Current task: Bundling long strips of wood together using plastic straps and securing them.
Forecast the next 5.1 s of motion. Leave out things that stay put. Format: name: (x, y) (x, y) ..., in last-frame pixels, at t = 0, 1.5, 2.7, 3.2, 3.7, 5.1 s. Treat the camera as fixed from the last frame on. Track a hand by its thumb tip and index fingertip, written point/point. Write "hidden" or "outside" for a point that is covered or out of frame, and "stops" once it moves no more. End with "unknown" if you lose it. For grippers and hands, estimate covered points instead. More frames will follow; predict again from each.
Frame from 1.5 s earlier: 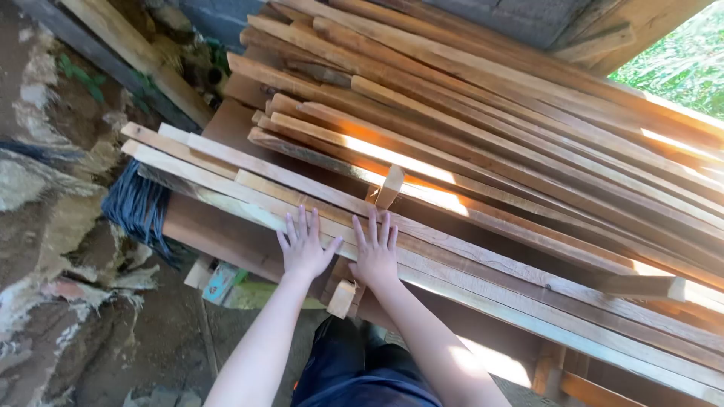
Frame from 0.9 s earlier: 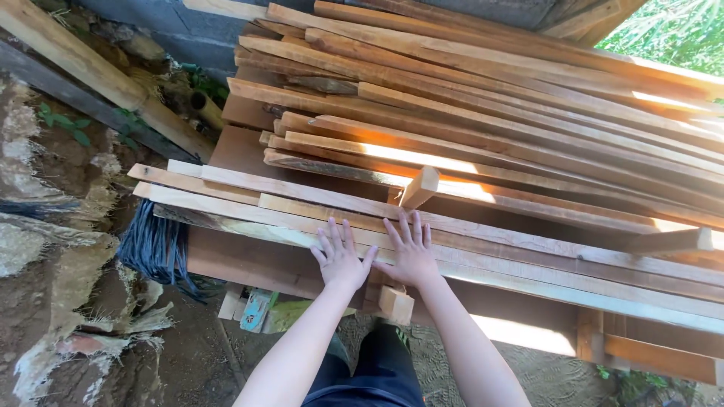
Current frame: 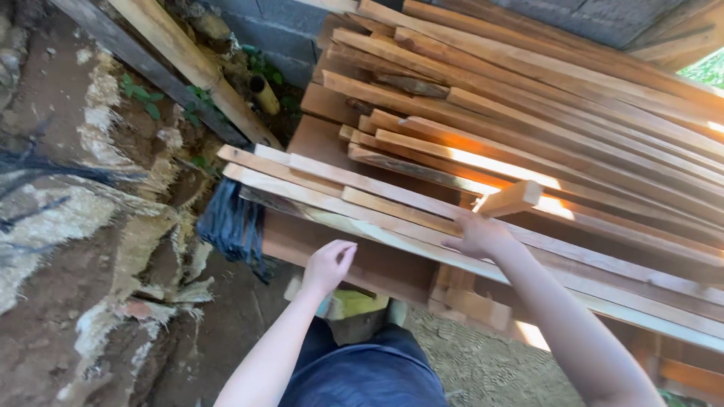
bundle of long pale wood strips: (509, 258) (509, 258) (461, 250) (450, 258) (457, 260) (460, 254)
black plastic strap: hidden (292, 232) (363, 193) (334, 187) (324, 183) (403, 203)
left hand: (354, 251)/(356, 248) (267, 256)/(271, 246) (398, 211)/(388, 233) (389, 226)/(381, 235) (390, 223)/(381, 234) (347, 237)/(362, 235)
right hand: (441, 241)/(457, 224) (292, 244)/(290, 245) (407, 196)/(408, 202) (395, 204)/(408, 207) (390, 208)/(399, 212) (406, 201)/(398, 202)

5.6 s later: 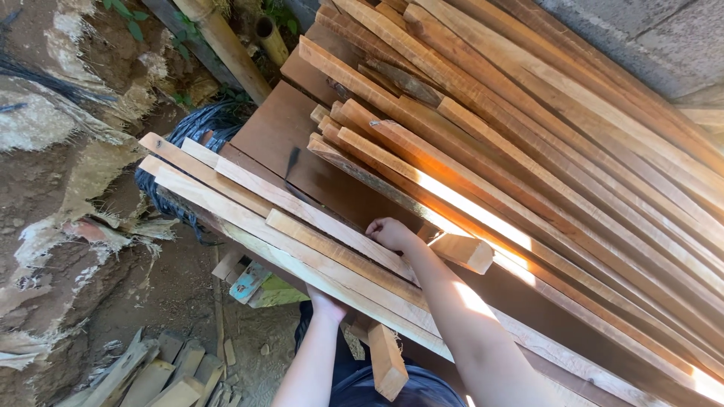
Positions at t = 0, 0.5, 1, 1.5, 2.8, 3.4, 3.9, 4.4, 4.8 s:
bundle of long pale wood strips: (421, 305) (422, 307) (425, 314) (439, 328) stops
black plastic strap: (334, 213) (323, 208) (351, 240) (383, 274) (385, 276) (393, 285) (398, 266) (395, 267) (402, 270)
left hand: (251, 289)/(276, 285) (259, 297)/(281, 297) (312, 292)/(330, 296) (336, 324)/(340, 319) (388, 330)/(393, 322) (409, 283)/(410, 273) (405, 248)/(391, 223) (387, 301)/(390, 301) (398, 297)/(396, 295)
right hand: (370, 236)/(366, 234) (365, 232)/(362, 229) (351, 230)/(372, 254) (394, 253)/(402, 245) (396, 276)/(390, 270) (401, 269)/(394, 265) (404, 263)/(396, 265) (412, 255)/(403, 247) (402, 253)/(393, 255)

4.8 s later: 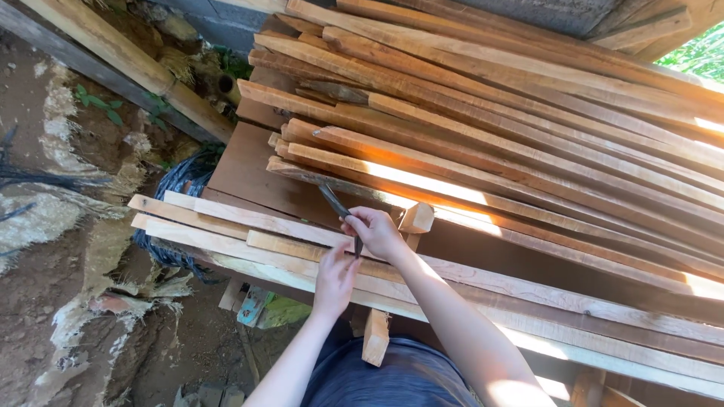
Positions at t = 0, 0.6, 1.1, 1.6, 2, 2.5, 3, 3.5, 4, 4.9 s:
black plastic strap: (355, 235) (354, 242) (353, 233) (359, 233) (353, 245) (351, 245) (355, 245) (357, 244) (357, 240) (365, 251)
left hand: (360, 260)/(360, 260) (360, 246)/(365, 246) (366, 230)/(365, 232) (366, 230)/(363, 229) (360, 248)/(360, 251) (356, 245)/(355, 241) (362, 244)/(361, 242) (351, 234)/(352, 231) (346, 231)/(357, 236) (368, 255)/(363, 266)
right hand: (349, 219)/(341, 223) (363, 252)/(356, 248) (364, 245)/(360, 244) (364, 240)/(368, 252) (357, 233)/(362, 251) (357, 247)/(357, 243) (365, 246)/(361, 244) (365, 249)/(361, 235) (365, 235)/(359, 240) (369, 220)/(363, 229)

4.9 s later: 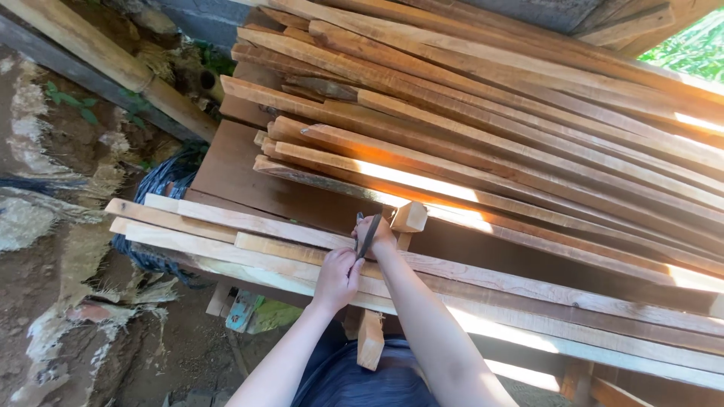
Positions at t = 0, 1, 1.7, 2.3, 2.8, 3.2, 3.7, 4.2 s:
black plastic strap: (360, 253) (348, 258) (349, 250) (346, 258) (347, 251) stops
left hand: (364, 259)/(358, 270) (350, 267)/(353, 242) (347, 242)/(350, 250) (344, 243)/(350, 249) (351, 246)/(348, 260) (353, 251)/(350, 267) (349, 251)/(344, 265) (350, 251)/(343, 265)
right hand: (362, 221)/(356, 230) (357, 223)/(349, 232) (356, 225)/(350, 232) (357, 235)/(360, 243) (353, 227)/(352, 234) (356, 215)/(348, 221) (351, 245)/(350, 252) (345, 229)/(338, 242)

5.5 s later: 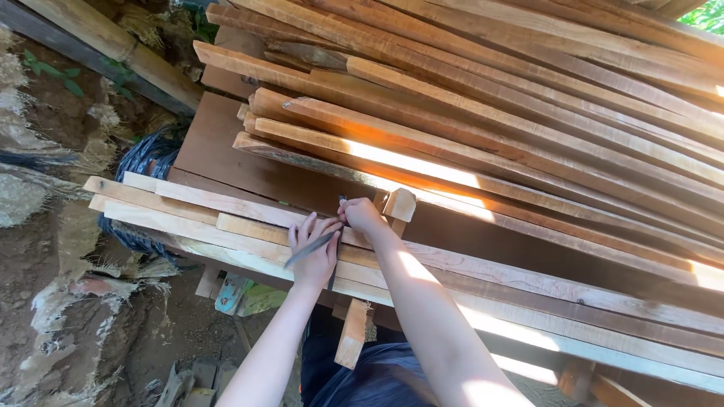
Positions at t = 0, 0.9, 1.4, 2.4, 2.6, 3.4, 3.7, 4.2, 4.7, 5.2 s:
black plastic strap: (336, 235) (342, 223) (338, 214) (347, 220) (348, 221) (347, 216) (345, 220) stops
left hand: (340, 232)/(343, 225) (348, 223)/(348, 239) (340, 207)/(347, 212) (337, 220)/(343, 221) (338, 224)/(341, 218) (346, 215)/(343, 216) (346, 217)/(345, 218) (351, 214)/(352, 214) (353, 212)/(348, 215) (342, 193)/(337, 196)
right hand: (342, 204)/(337, 213) (350, 209)/(340, 220) (348, 190)/(338, 198) (345, 209)/(342, 217) (349, 204)/(346, 215) (350, 216)/(344, 212) (352, 221)/(348, 219) (351, 229)/(354, 226) (357, 222)/(367, 224) (356, 239)/(364, 242)

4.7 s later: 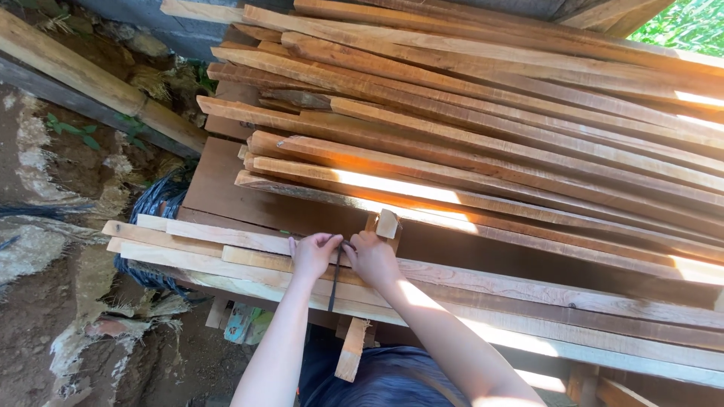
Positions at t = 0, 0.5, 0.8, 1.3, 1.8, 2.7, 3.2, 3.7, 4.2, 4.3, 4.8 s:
left hand: (342, 238)/(339, 241) (334, 221)/(329, 224) (345, 220)/(341, 225) (347, 241)/(347, 238) (351, 235)/(345, 236) (348, 234)/(349, 232) (326, 274)/(305, 293) (330, 277)/(324, 295) (324, 285)/(329, 300) (333, 256)/(334, 254) (348, 245)/(347, 246)
right hand: (346, 247)/(356, 250) (346, 264)/(355, 267) (341, 244)/(344, 238) (343, 213)/(337, 224) (343, 210)/(338, 221) (345, 207)/(341, 216) (321, 242)/(343, 254) (319, 249)/(343, 260) (339, 236)/(337, 239) (341, 235)/(337, 237) (343, 221)/(341, 237)

